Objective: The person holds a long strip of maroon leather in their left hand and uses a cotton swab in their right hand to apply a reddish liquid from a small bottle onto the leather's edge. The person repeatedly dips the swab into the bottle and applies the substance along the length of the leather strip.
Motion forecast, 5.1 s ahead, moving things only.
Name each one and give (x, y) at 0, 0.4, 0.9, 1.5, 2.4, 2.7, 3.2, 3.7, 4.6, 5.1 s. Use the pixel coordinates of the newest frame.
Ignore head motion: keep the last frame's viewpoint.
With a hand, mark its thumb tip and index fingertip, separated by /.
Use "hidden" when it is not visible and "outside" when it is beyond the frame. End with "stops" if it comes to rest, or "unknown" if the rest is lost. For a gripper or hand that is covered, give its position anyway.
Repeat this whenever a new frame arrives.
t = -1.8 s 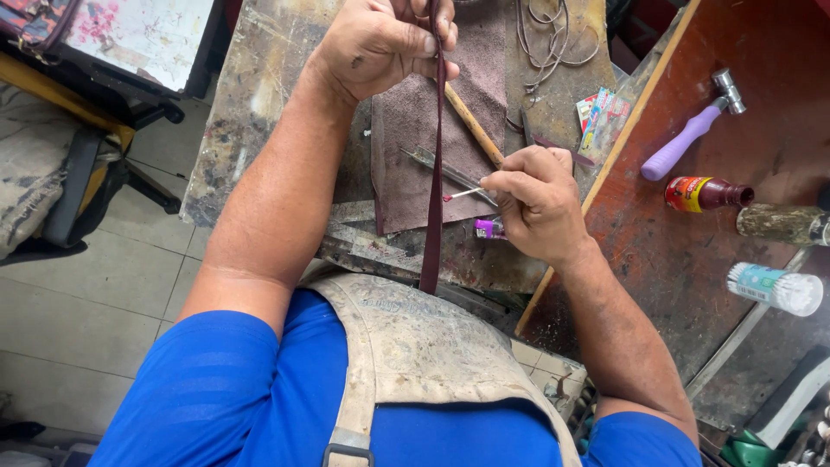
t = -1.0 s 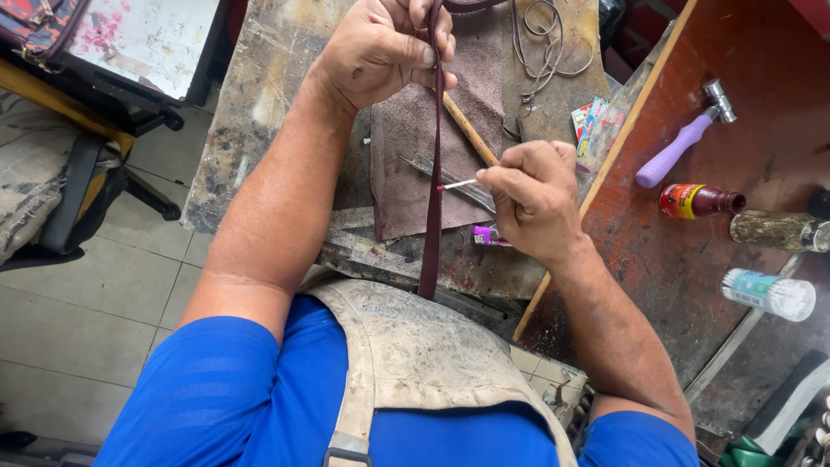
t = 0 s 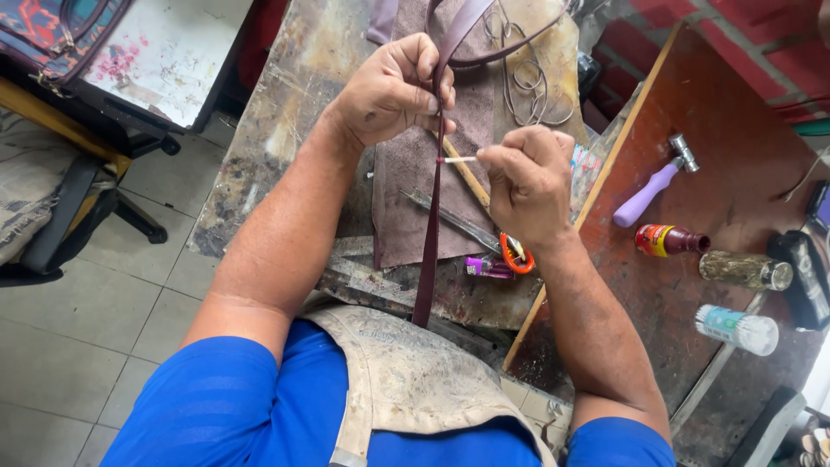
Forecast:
long maroon leather strip: (441, 110) (441, 89) (440, 98) (472, 160) (486, 212) (491, 208) (464, 192) (444, 180) (425, 52) (423, 44)
red-tipped cotton swab: (459, 160) (456, 154) (455, 173) (540, 320) (526, 227) (657, 179) (585, 304) (567, 302) (449, 113) (435, 115)
left hand: (439, 110)/(422, 76) (442, 108)/(425, 73) (440, 109)/(425, 75) (437, 168)/(465, 146) (468, 252)/(461, 237) (464, 254)/(459, 244) unknown
right hand: (496, 154)/(480, 161) (487, 145)/(476, 152) (482, 164)/(474, 170) (554, 314)/(552, 308) (533, 236)/(534, 236) (653, 198)/(647, 203) (585, 302)/(592, 310) (574, 304)/(578, 315) (471, 114)/(469, 112) (463, 116)/(451, 111)

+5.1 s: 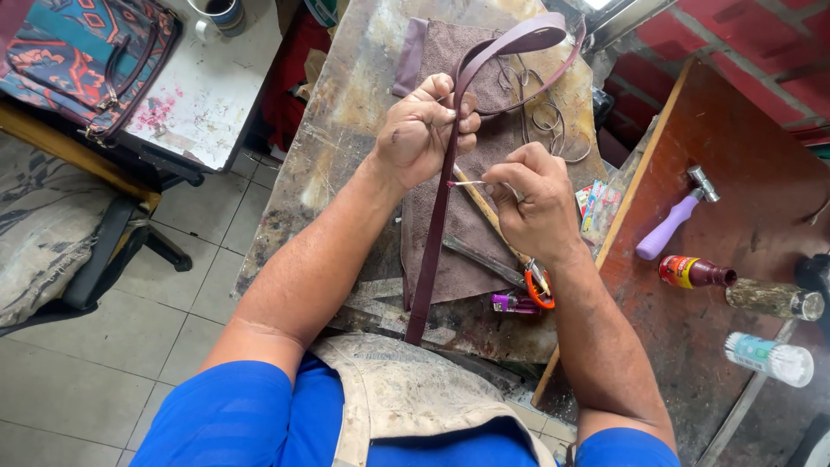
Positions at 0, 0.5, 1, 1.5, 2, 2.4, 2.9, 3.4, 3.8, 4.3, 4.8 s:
long maroon leather strip: (455, 117) (454, 122) (452, 122) (455, 120) (456, 117) (447, 127) (445, 126) (446, 127) (448, 126) (445, 128) (445, 133)
red-tipped cotton swab: (469, 183) (472, 174) (460, 207) (472, 164) (477, 143) (465, 223) (456, 223) (456, 224) (457, 213) (450, 257) (455, 236)
right hand: (496, 182)/(485, 181) (497, 166)/(489, 175) (500, 202)/(480, 208) (510, 160)/(493, 169) (510, 142)/(496, 150) (486, 220)/(482, 221) (480, 218)/(475, 221) (482, 216)/(476, 226) (481, 208)/(478, 217) (486, 246)/(471, 256) (475, 230)/(475, 241)

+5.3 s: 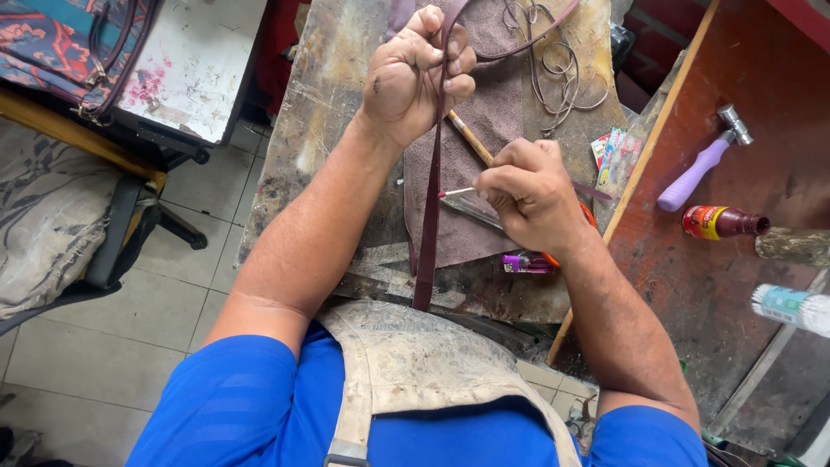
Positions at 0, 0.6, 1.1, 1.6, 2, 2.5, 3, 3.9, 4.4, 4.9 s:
long maroon leather strip: (444, 78) (444, 72) (461, 69) (467, 56) (470, 65) (467, 168) (472, 152) (483, 146) (463, 61) (463, 54)
red-tipped cotton swab: (459, 192) (482, 116) (371, 291) (420, 109) outside (633, 212) (584, 271) (570, 276) (498, 122) (474, 127)
left hand: (439, 68)/(432, 29) (440, 68)/(432, 27) (452, 53)/(431, 18) (462, 55)/(436, 27) (464, 60)/(438, 35) (452, 184)/(458, 151) (459, 177)/(451, 150) (512, 64)/(496, 59) (462, 55)/(443, 40) (462, 53)/(443, 35)
right hand: (480, 185)/(480, 194) (510, 123)/(500, 127) (394, 274)/(392, 273) (446, 110)/(445, 111) outside (639, 212)/(644, 219) (593, 274)/(598, 276) (580, 280)/(586, 280) (520, 131)/(512, 125) (493, 122)/(488, 124)

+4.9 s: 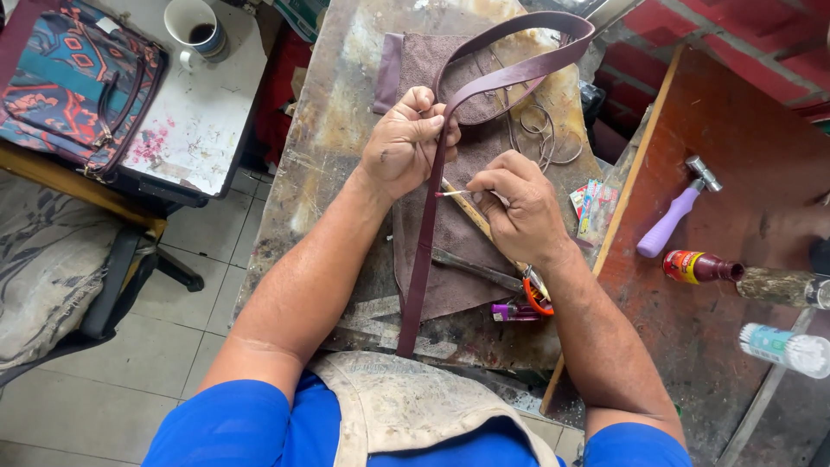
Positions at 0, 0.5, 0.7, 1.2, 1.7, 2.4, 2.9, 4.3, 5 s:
red-tipped cotton swab: (456, 192) (464, 162) (455, 193) (460, 170) (454, 197) (453, 201) (458, 179) (471, 120) (446, 208)
right hand: (474, 187)/(469, 189) (486, 159)/(479, 165) (471, 188)/(468, 192) (481, 170)/(475, 176) (475, 193)/(469, 196) (485, 195)/(471, 201) (495, 175)/(474, 181) (489, 116)/(485, 126) (466, 202)/(462, 209)

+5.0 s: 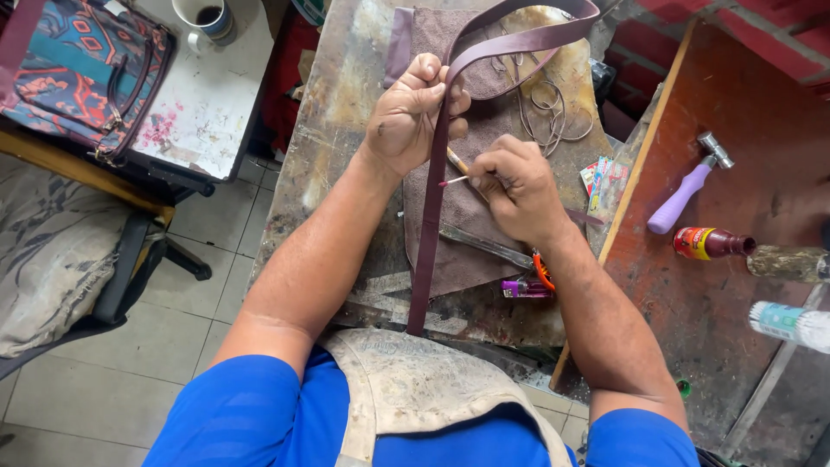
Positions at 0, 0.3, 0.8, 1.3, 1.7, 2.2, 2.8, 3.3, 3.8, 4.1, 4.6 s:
red-tipped cotton swab: (456, 180) (458, 195) (447, 190) (450, 192) (447, 221) (444, 205) (445, 218) (448, 183) (442, 172) (446, 150) (446, 137)
right hand: (477, 174)/(473, 180) (477, 191)/(475, 197) (475, 188)/(465, 192) (484, 184)/(469, 195) (479, 207)/(463, 219) (476, 201)/(462, 205) (469, 209)/(463, 215) (470, 178)/(466, 185) (482, 168)/(464, 179) (487, 150)/(465, 159) (480, 129)/(465, 144)

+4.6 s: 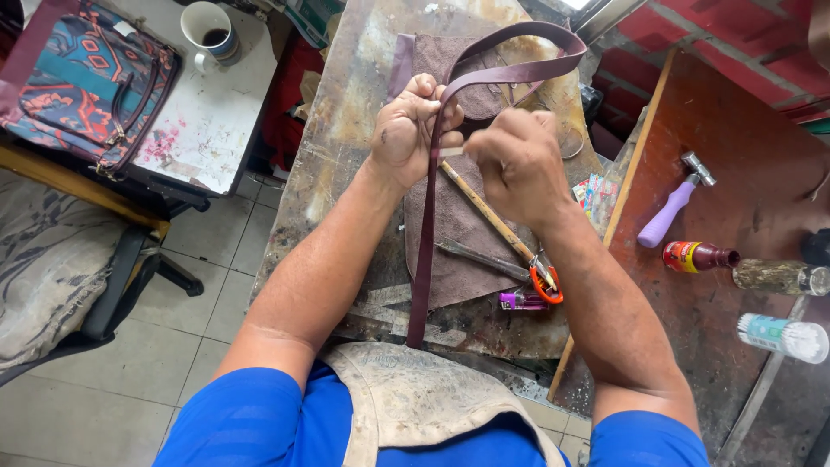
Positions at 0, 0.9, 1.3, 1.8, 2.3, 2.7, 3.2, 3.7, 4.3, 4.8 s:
long maroon leather strip: (441, 110) (433, 121) (448, 136) (429, 201) (440, 226) (493, 177) (482, 145) (454, 134) (441, 130) (443, 130)
red-tipped cotton swab: (451, 152) (448, 226) (497, 249) (543, 317) (551, 330) (561, 313) (549, 281) (510, 206) (454, 189) (456, 168)
left hand: (439, 116)/(424, 93) (435, 111)/(423, 92) (458, 108)/(458, 112) (422, 244)/(427, 196) (419, 263)/(430, 217) (467, 219)/(476, 169) (459, 190)/(467, 154) (447, 167)/(438, 131) (435, 162)/(423, 131) (435, 161)/(426, 131)
right hand: (483, 144)/(469, 158) (466, 219)/(464, 225) (508, 246)/(508, 248) (550, 324)/(553, 308) (551, 326)/(555, 321) (566, 315)/(567, 309) (554, 285)/(556, 279) (521, 208)/(520, 202) (472, 182)/(471, 190) (485, 157)/(475, 171)

